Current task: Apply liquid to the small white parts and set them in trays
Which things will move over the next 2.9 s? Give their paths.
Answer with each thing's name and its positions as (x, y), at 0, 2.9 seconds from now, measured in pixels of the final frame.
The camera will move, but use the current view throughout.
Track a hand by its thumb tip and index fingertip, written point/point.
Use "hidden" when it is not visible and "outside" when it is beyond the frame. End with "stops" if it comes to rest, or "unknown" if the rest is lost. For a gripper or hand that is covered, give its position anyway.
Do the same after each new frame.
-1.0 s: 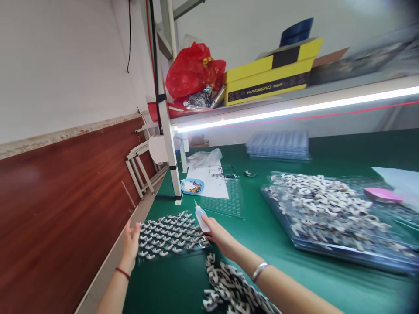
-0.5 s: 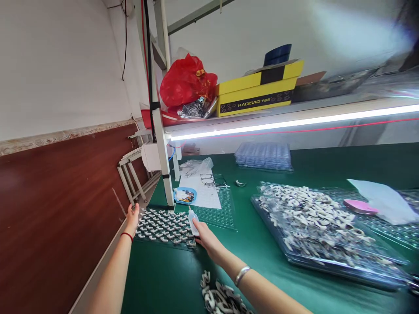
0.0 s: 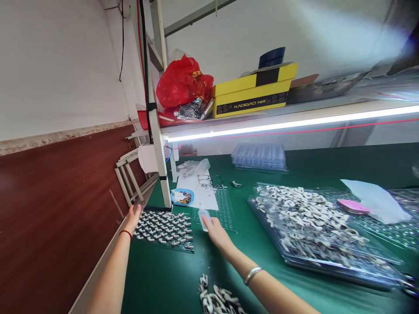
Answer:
small white squeeze bottle: (204, 219) (238, 228)
empty clear plastic tray: (217, 210) (239, 233)
left hand: (143, 207)/(140, 204) (192, 223)/(188, 219)
right hand: (201, 219)/(202, 220) (235, 229)/(233, 230)

